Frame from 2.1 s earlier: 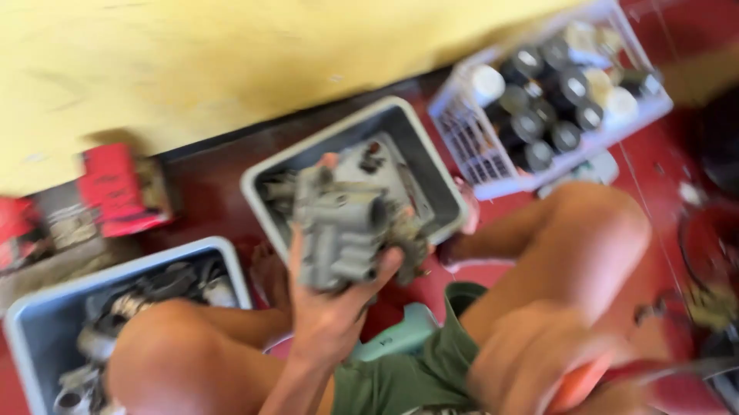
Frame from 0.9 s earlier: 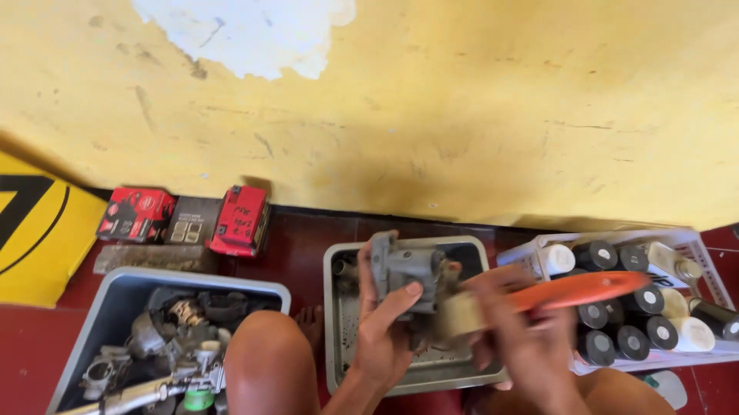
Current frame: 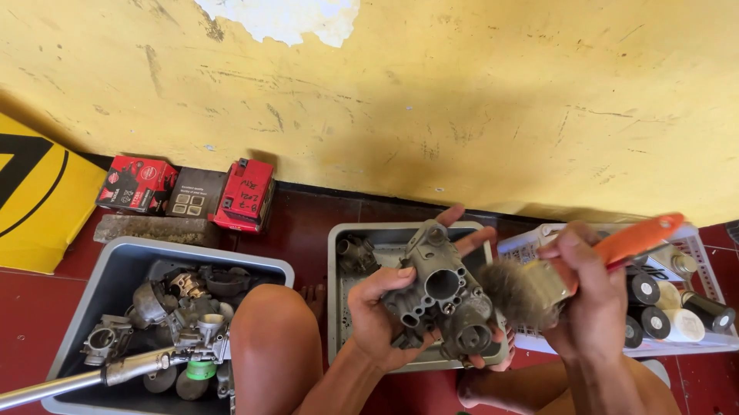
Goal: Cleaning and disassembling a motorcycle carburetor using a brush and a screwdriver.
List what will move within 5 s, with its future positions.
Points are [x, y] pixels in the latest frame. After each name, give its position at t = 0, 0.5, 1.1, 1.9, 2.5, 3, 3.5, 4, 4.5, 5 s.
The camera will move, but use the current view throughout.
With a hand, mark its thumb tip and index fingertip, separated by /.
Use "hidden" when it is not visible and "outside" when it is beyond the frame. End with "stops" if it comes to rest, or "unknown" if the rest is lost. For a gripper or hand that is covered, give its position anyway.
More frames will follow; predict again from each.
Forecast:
grey metal carburetor body: [439, 294] [426, 289] [459, 298] [464, 282] [450, 256] [454, 253] [467, 247] [452, 244] [438, 239] [429, 239]
orange-handled brush: [583, 265] [556, 261] [595, 253] [565, 284] [576, 276] [591, 263] [578, 321] [522, 302] [606, 284] [591, 286]
left hand: [413, 272]/[463, 211] [401, 266]/[456, 206] [456, 288]/[467, 259] [435, 257]/[468, 256] [424, 240]/[446, 244] [431, 228]/[456, 237] [444, 241]/[438, 233] [421, 231]/[432, 231] [401, 224]/[408, 234] [419, 223]/[409, 229]
right hand: [560, 237]/[558, 246] [543, 234]/[536, 253] [565, 231]/[562, 246] [523, 257]/[541, 287] [536, 251]/[551, 269] [545, 237]/[560, 262] [528, 283]/[520, 288] [475, 282]/[476, 284] [546, 254]/[543, 262] [548, 261]/[550, 270]

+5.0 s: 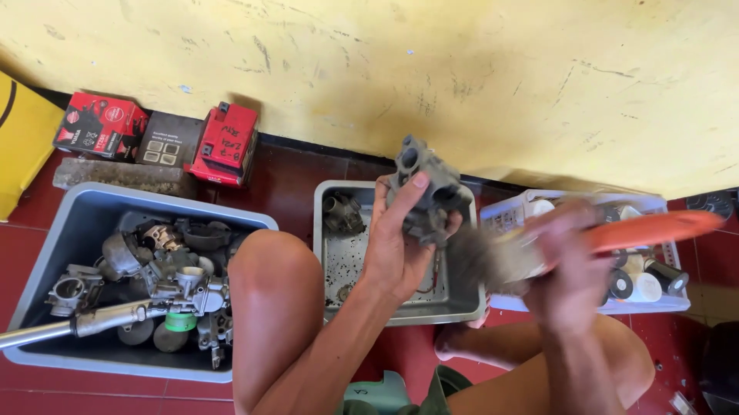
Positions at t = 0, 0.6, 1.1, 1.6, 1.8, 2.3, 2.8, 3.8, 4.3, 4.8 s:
grey metal carburetor body: [430, 190] [410, 182] [401, 182] [406, 186] [410, 187] [391, 174] [368, 160] [394, 172] [394, 191] [403, 202]
orange-handled brush: [583, 242] [533, 232] [485, 233] [486, 227] [495, 247] [480, 228] [588, 250] [561, 240] [589, 253] [549, 259]
small red-handled screwdriver: hidden hidden hidden hidden hidden hidden hidden [591, 248] [603, 283] [560, 295]
adjuster screw with spring: hidden [443, 212] [441, 204] [445, 210] [455, 215] [448, 219] [473, 219] [529, 218] [522, 234] [480, 247]
left hand: [422, 171]/[407, 181] [406, 165]/[388, 181] [401, 163]/[379, 182] [401, 166]/[381, 186] [409, 167]/[385, 189] [414, 165]/[372, 176] [375, 155]/[342, 164] [361, 154]/[385, 155] [352, 173]/[427, 162] [367, 182]/[441, 165]
right hand: [544, 218]/[544, 227] [505, 210]/[491, 235] [443, 216]/[455, 203] [459, 212]/[460, 207] [474, 216]/[471, 211] [441, 241]/[466, 195] [580, 235]/[580, 228] [544, 228]/[524, 206] [518, 254]/[544, 217] [478, 266]/[492, 238]

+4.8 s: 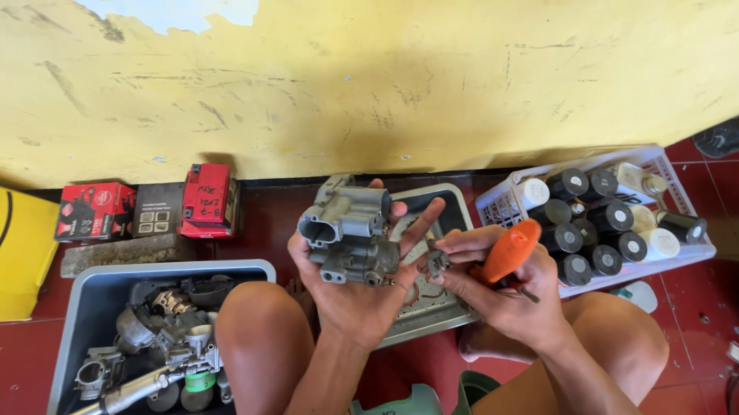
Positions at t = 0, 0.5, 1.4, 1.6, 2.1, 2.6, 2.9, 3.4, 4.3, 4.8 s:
grey metal carburetor body: [349, 233] [332, 224] [366, 220] [357, 220] [356, 229] [348, 227] [322, 212] [345, 208] [353, 205] [365, 211]
orange-handled brush: [506, 256] [512, 221] [571, 236] [467, 219] [442, 246] [448, 249] [502, 275] [448, 292] [422, 283] [495, 243]
small red-handled screwdriver: [523, 292] [552, 283] [616, 263] hidden hidden hidden hidden hidden hidden hidden
adjuster screw with spring: [436, 258] hidden hidden hidden [407, 247] [412, 252] [456, 237] [414, 244] [404, 242] hidden
left hand: [308, 223]/[378, 188] [292, 219]/[353, 188] [323, 210]/[357, 196] [317, 211]/[367, 185] [306, 226]/[352, 181] [293, 219]/[352, 172] [287, 211]/[311, 171] [334, 199]/[339, 189] [360, 199]/[343, 187] [340, 189]/[367, 185]
right hand: [439, 277]/[446, 247] [467, 222]/[463, 228] [505, 224]/[505, 244] [439, 236]/[440, 232] [397, 267]/[405, 241] [414, 263]/[412, 247] [454, 247]/[450, 225] [424, 247]/[420, 228] [430, 262]/[417, 237] [478, 213]/[455, 237]

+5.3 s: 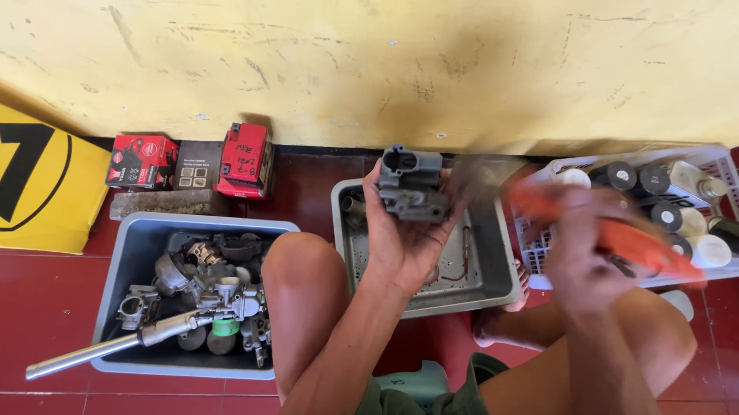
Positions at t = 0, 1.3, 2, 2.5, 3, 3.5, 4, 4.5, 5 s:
grey metal carburetor body: [412, 184] [381, 179] [357, 183] [358, 180] [362, 179] [367, 182] [362, 183] [360, 183] [369, 185]
orange-handled brush: [572, 219] [421, 257] hidden hidden hidden hidden hidden hidden hidden
small red-handled screwdriver: [620, 265] hidden [453, 173] [419, 228] [420, 228] [427, 219] [427, 229] [423, 233] [437, 235]
left hand: [381, 164]/[439, 173] [343, 160]/[399, 155] [307, 163]/[359, 158] [315, 164]/[357, 154] [318, 166]/[364, 155] [322, 166]/[386, 167] [321, 164]/[378, 169] [320, 166]/[371, 165] [334, 162]/[380, 167]
right hand: [585, 189]/[564, 204] [418, 241]/[427, 251] [456, 195]/[439, 196] [427, 240]/[411, 236] [426, 242]/[423, 270] [431, 231]/[430, 238] [435, 240]/[431, 268] [431, 242]/[429, 273] [448, 244]/[440, 236]

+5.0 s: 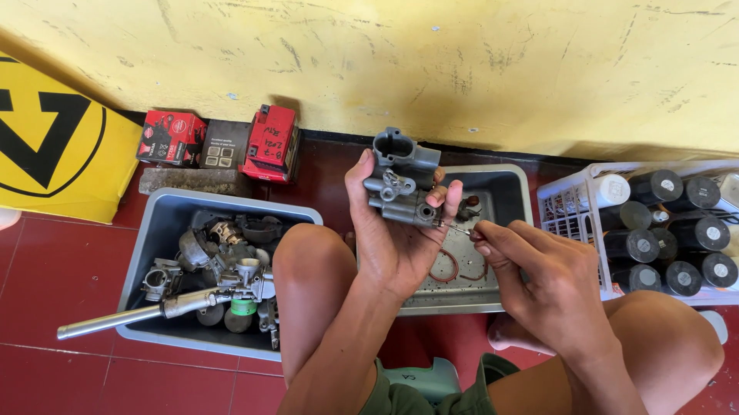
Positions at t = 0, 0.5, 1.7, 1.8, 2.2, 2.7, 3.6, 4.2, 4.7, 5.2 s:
grey metal carburetor body: [404, 179] [416, 189] [399, 184] [401, 184] [445, 183] [508, 192] [457, 196] [446, 196] [444, 203] [459, 212]
small red-handled screwdriver: [471, 235] [470, 248] [458, 236] [461, 239] [556, 204] [613, 229] [528, 219] [503, 221] [495, 220] [496, 247]
adjuster screw with spring: hidden hidden hidden hidden hidden hidden [421, 222] [407, 222] [406, 222] [403, 232]
left hand: [371, 152]/[418, 161] [388, 156]/[425, 176] [369, 160]/[397, 172] [371, 159]/[398, 171] [416, 160]/[452, 164] [456, 191]/[500, 162] [459, 184]/[485, 184] [452, 187]/[471, 184] [453, 194]/[470, 204] [459, 208]/[488, 208]
right hand: [483, 246]/[475, 237] [490, 256]/[480, 242] [471, 245]/[471, 238] [472, 249]/[476, 257] [529, 242]/[505, 211] [535, 226]/[568, 188] [540, 237]/[524, 208] [521, 240]/[506, 209] [517, 251]/[498, 219] [519, 279]/[492, 235]

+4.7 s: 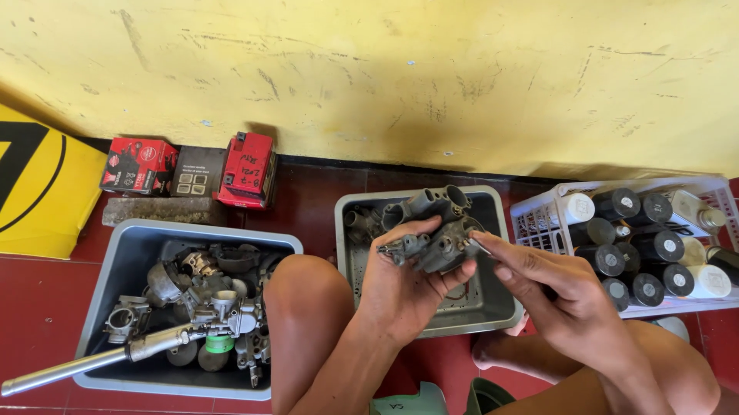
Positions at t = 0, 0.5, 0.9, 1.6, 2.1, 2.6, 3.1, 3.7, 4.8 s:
grey metal carburetor body: [430, 231] [445, 239] [441, 237] [437, 238] [431, 237] [428, 240] [451, 267] [450, 259] [415, 233]
small red-handled screwdriver: [480, 247] [484, 274] [478, 269] [480, 273] [478, 273] [475, 277] [524, 286] [501, 281] [490, 261]
adjuster screw with spring: [393, 250] [390, 261] [392, 261] [388, 270] [385, 272] [389, 272] [405, 276] hidden hidden
left hand: [438, 221]/[455, 231] [445, 236]/[473, 235] [445, 238]/[456, 212] [441, 240]/[454, 211] [437, 242]/[432, 199] [434, 248]/[435, 216] [452, 266]/[459, 229] [441, 244]/[462, 221] [441, 239]/[412, 199]
right hand: [503, 276]/[483, 246] [508, 305]/[479, 262] [520, 296]/[489, 255] [507, 302]/[490, 261] [502, 303]/[488, 261] [473, 331]/[483, 260] [515, 294]/[488, 289] [556, 264]/[497, 241] [527, 258]/[510, 242]

